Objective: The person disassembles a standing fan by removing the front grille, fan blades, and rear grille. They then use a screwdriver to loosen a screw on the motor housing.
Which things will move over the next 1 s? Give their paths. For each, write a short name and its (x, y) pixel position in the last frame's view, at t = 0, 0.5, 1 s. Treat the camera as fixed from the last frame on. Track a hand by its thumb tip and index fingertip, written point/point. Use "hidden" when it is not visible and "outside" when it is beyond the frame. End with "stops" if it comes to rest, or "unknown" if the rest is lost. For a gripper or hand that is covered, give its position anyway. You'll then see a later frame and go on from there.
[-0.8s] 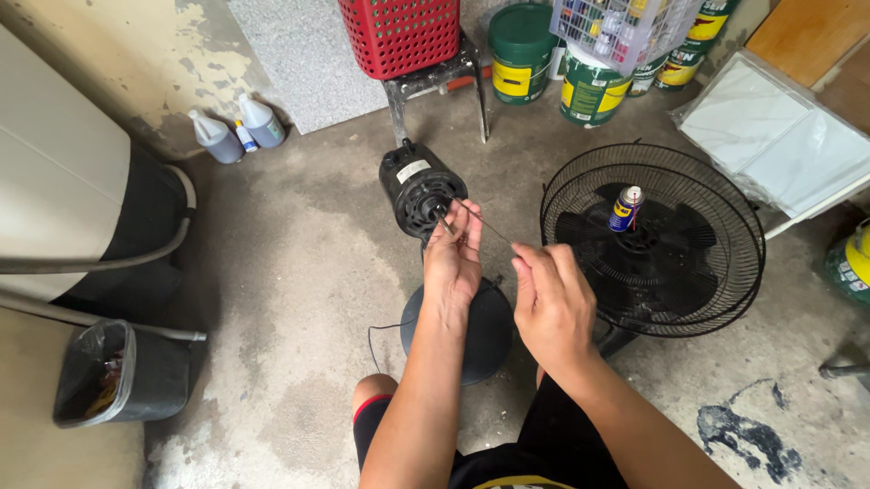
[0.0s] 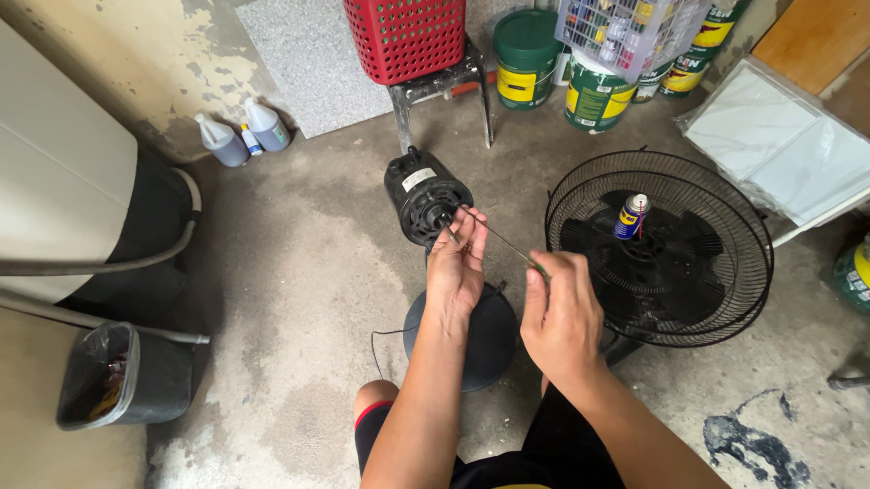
long thin screwdriver with green handle: (521, 254) (526, 260) (538, 264)
right hand: (532, 271)/(540, 253) (549, 277)/(553, 269) (573, 284)/(569, 276)

